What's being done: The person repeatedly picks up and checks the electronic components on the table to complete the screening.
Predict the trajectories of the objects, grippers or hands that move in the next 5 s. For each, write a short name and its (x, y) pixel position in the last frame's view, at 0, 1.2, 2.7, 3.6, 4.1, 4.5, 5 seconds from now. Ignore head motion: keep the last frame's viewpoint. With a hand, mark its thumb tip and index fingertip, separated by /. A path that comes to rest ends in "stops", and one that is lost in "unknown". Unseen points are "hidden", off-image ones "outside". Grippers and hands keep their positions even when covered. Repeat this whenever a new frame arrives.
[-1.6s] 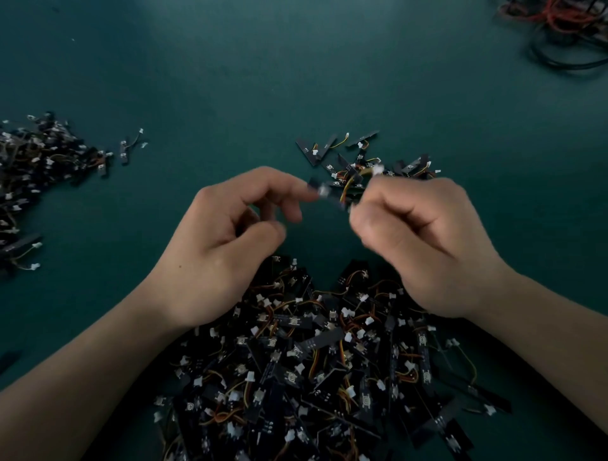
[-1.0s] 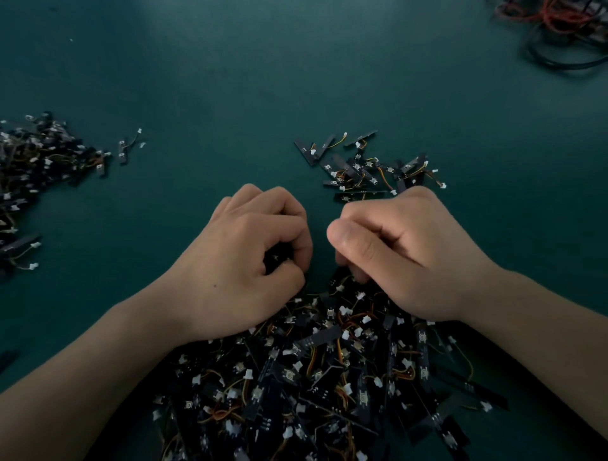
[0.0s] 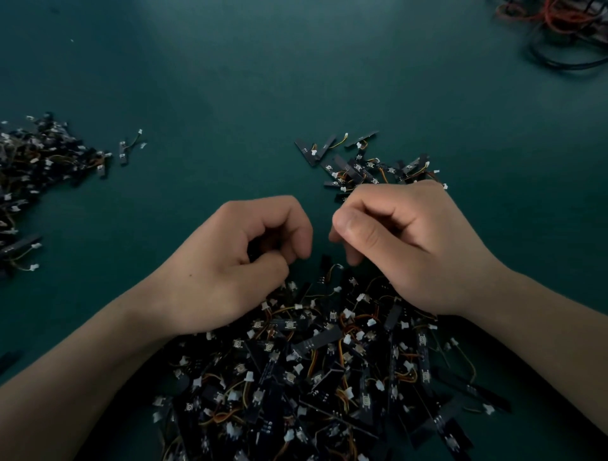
black circuit strip with wire: hidden (337, 208) (322, 231) (323, 223) hidden hidden hidden
black circuit strip with wire: hidden hidden hidden hidden (322, 283) (315, 232) (322, 220)
left hand: (276, 259)/(304, 257) (311, 236)/(310, 257) (309, 227)/(292, 254) (309, 219)/(310, 230) (319, 278)/(316, 275) (310, 217)/(306, 223) (306, 213)/(313, 207)
right hand: (338, 210)/(345, 247) (353, 199)/(356, 239) (333, 224)/(342, 253) (339, 216)/(378, 256) (359, 187)/(336, 201) (329, 222)/(348, 258) (337, 215)/(343, 252)

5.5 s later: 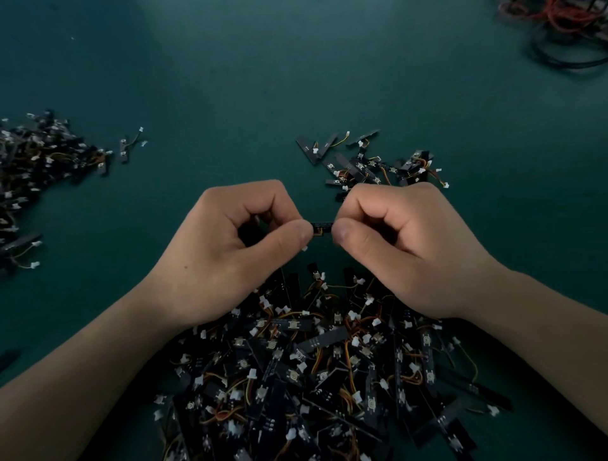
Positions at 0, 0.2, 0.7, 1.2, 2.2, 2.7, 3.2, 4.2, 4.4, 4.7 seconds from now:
black circuit strip with wire: hidden hidden hidden hidden (310, 260) (330, 236) (322, 222) (328, 221) (326, 224) (326, 236)
left hand: (310, 225)/(299, 246) (310, 224)/(299, 246) (316, 226)/(304, 242) (286, 272)/(308, 275) (301, 234)/(307, 242) (273, 257)/(272, 264) (313, 214)/(303, 260) (322, 229)/(280, 253) (313, 224)/(292, 265) (312, 225)/(300, 262)
right hand: (335, 224)/(350, 248) (336, 226)/(351, 249) (336, 233)/(377, 263) (372, 166)/(335, 209) (322, 242)/(330, 256) (343, 208)/(351, 237) (336, 214)/(328, 210) (341, 220)/(358, 250) (344, 221)/(357, 252) (335, 232)/(353, 258)

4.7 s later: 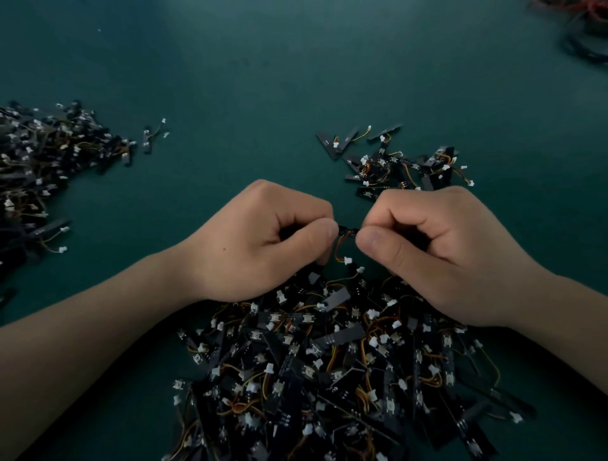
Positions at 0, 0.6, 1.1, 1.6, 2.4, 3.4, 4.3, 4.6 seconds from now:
black circuit strip with wire: hidden hidden hidden hidden hidden (339, 245) (352, 235) (351, 226)
black circuit strip with wire: hidden hidden hidden hidden hidden hidden (324, 273) (348, 247)
left hand: (332, 220)/(318, 257) (332, 224)/(297, 258) (333, 222)/(297, 256) (333, 225)/(297, 260) (338, 221)/(340, 240) (336, 220)/(331, 232) (337, 217)/(330, 256) (334, 213)/(332, 258)
right hand: (356, 227)/(373, 255) (359, 225)/(373, 251) (354, 226)/(371, 253) (355, 228)/(386, 262) (362, 236)/(411, 269) (348, 237)/(361, 257) (366, 229)/(373, 252) (362, 224)/(369, 248)

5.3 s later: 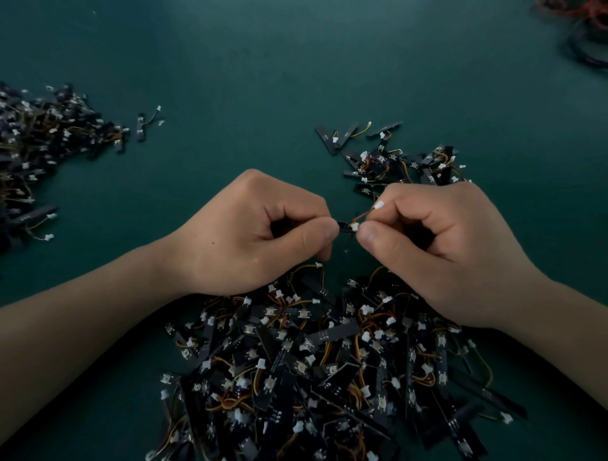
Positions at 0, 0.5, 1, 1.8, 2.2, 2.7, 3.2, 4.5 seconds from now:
black circuit strip with wire: (349, 226) (347, 226) (355, 213) (348, 221) (355, 208) (412, 130) stops
black circuit strip with wire: (344, 245) (344, 246) (330, 229) (309, 202) (323, 181) (339, 202) (349, 208) hidden
left hand: (332, 216)/(319, 257) (329, 219)/(310, 255) (339, 221)/(333, 247) (331, 211)/(353, 206) (318, 176)/(329, 175) (333, 201)/(323, 196) (328, 198)/(311, 225) (336, 289)/(350, 273)
right hand: (361, 222)/(373, 250) (363, 223)/(369, 248) (373, 210)/(385, 240) (364, 229)/(381, 259) (374, 215)/(378, 246) (382, 184)/(353, 218) (369, 209)/(368, 244) (410, 168)/(392, 129)

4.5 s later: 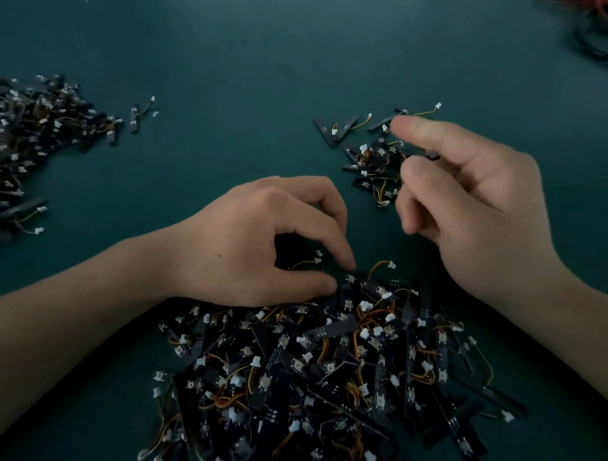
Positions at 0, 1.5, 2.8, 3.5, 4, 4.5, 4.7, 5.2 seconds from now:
black circuit strip with wire: hidden (348, 218) (347, 214) (426, 110) hidden hidden hidden hidden
black circuit strip with wire: hidden hidden hidden hidden hidden (348, 244) (343, 227) (320, 159)
left hand: (334, 284)/(348, 269) (334, 209)/(318, 216) (335, 209)/(298, 226) (346, 255)/(342, 256) (333, 288)/(323, 289) (337, 231)/(321, 250) (332, 234)/(309, 255) (296, 159)/(292, 214)
right hand: (411, 160)/(393, 120) (358, 210)/(363, 239) (357, 212)/(367, 236) (414, 163)/(396, 201) (379, 197)/(359, 223) (357, 224)/(370, 251) (357, 215)/(370, 244) (369, 218)/(343, 252)

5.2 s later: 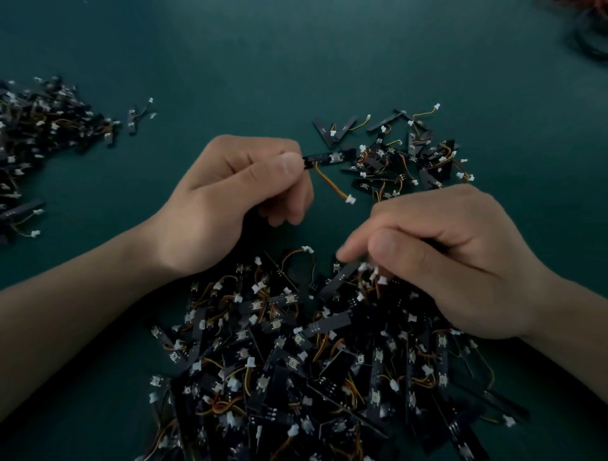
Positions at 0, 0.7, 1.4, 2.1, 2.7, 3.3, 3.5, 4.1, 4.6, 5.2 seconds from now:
black circuit strip with wire: (318, 161) (346, 210) (355, 234) (376, 170) stops
black circuit strip with wire: hidden hidden hidden (354, 265) (348, 218) (343, 213) (345, 223) (346, 222) (344, 237) (425, 115)
left hand: (294, 161)/(290, 216) (334, 206)/(311, 251) (343, 225)/(317, 255) (331, 232)/(316, 241) (336, 213)/(315, 231) (329, 198)/(315, 246) (336, 214)/(315, 257) (331, 211)/(307, 254) (330, 220)/(279, 252) (348, 290)/(340, 272)
right hand: (367, 220)/(342, 254) (362, 205)/(387, 250) (372, 227)/(428, 263) (362, 222)/(371, 263) (358, 211)/(362, 249) (356, 208)/(360, 240) (359, 206)/(366, 254) (362, 213)/(384, 258) (357, 226)/(384, 269) (424, 152)/(388, 188)

